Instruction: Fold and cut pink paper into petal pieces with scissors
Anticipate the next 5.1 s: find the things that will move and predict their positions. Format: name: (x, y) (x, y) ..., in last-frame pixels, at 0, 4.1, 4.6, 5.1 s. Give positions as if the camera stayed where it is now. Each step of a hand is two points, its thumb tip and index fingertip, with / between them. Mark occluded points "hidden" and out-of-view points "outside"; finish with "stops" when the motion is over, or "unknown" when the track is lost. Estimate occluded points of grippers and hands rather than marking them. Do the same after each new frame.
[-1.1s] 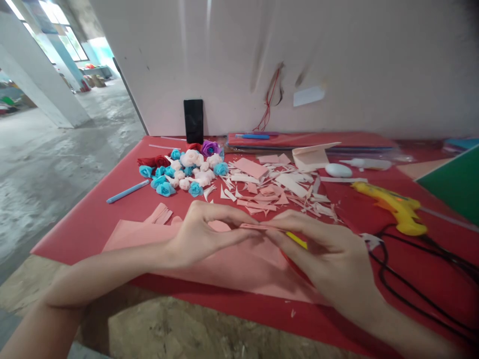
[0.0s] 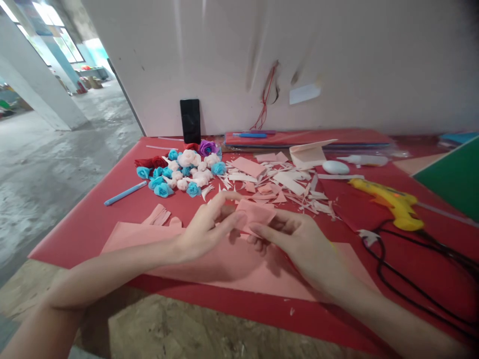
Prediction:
small folded pink paper: (254, 215) (254, 179) (255, 183) (252, 185)
left hand: (244, 212)/(244, 207) (259, 183)/(243, 215) (262, 187)/(246, 219) (261, 188)/(246, 217)
right hand: (246, 224)/(252, 234) (276, 240)/(257, 237) (256, 243)/(246, 240) (250, 236)/(248, 258)

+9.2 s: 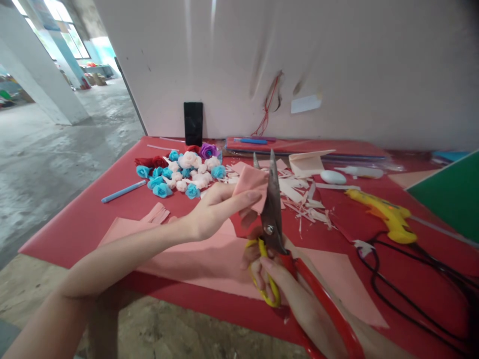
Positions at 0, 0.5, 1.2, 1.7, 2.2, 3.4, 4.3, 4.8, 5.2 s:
scissors with red and yellow handles: hidden hidden (299, 207) (330, 207) (325, 205) (346, 217) hidden hidden hidden
small folded pink paper: (252, 186) (253, 190) (255, 210) (263, 228) (271, 237) (268, 218) (251, 197) stops
left hand: (262, 192)/(241, 221) (262, 200)/(238, 229) (261, 219)/(229, 227) (261, 243)/(242, 257) (271, 206)/(263, 263) (272, 227)/(258, 244) (271, 200)/(245, 232) (274, 202)/(252, 234) (275, 201)/(252, 233)

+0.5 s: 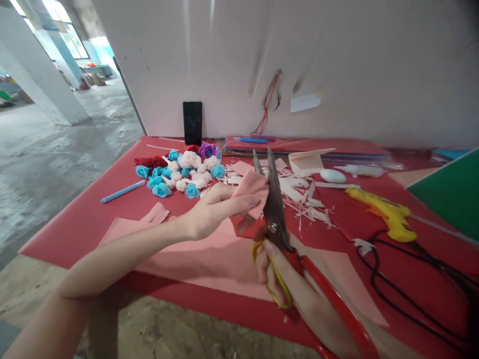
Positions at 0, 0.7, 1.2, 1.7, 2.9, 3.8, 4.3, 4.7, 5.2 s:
scissors with red and yellow handles: hidden (299, 206) (329, 206) (325, 204) (346, 215) hidden hidden hidden (286, 247)
small folded pink paper: (252, 189) (254, 209) (262, 227) (270, 236) (268, 217) (250, 196) (252, 196) (252, 195) (246, 190)
left hand: (261, 199)/(237, 228) (260, 218)/(228, 226) (260, 242)/(242, 256) (270, 205)/(262, 262) (272, 227)/(258, 244) (270, 199)/(244, 231) (273, 201)/(251, 234) (274, 200)/(252, 233) (261, 198)/(247, 222)

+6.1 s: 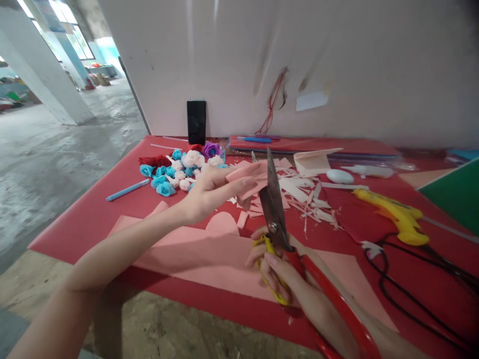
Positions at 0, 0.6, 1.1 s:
scissors with red and yellow handles: (284, 245) (287, 243) (294, 231)
small folded pink paper: (249, 177) (251, 187) (246, 187)
left hand: (256, 178)/(246, 208) (259, 189)/(243, 214) (254, 192)/(233, 213)
right hand: (260, 248)/(252, 260) (266, 242)/(262, 262) (267, 227)/(265, 236)

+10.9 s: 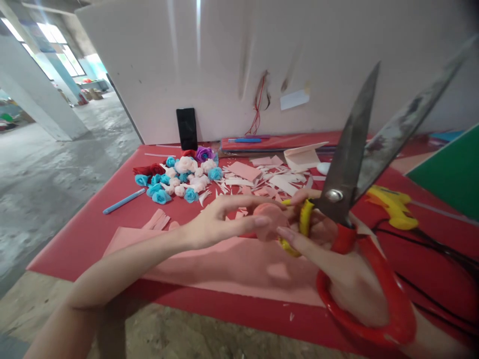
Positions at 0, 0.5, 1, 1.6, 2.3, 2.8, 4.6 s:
scissors with red and yellow handles: (341, 211) (339, 205) (328, 202) (323, 207) (319, 204) (319, 196) hidden
small folded pink paper: (269, 219) (263, 214) (260, 220) (263, 207) (261, 211) (266, 206) (196, 190)
left hand: (270, 216)/(284, 216) (270, 223)/(277, 216) (265, 222)/(262, 234) (265, 204)/(262, 221) (267, 209)/(266, 214) (249, 205)/(274, 198) (201, 191)/(198, 201)
right hand: (276, 227)/(288, 207) (280, 220)/(288, 200) (279, 211)/(287, 199) (266, 222)/(285, 201) (272, 211)/(284, 201) (274, 207)/(283, 196) unknown

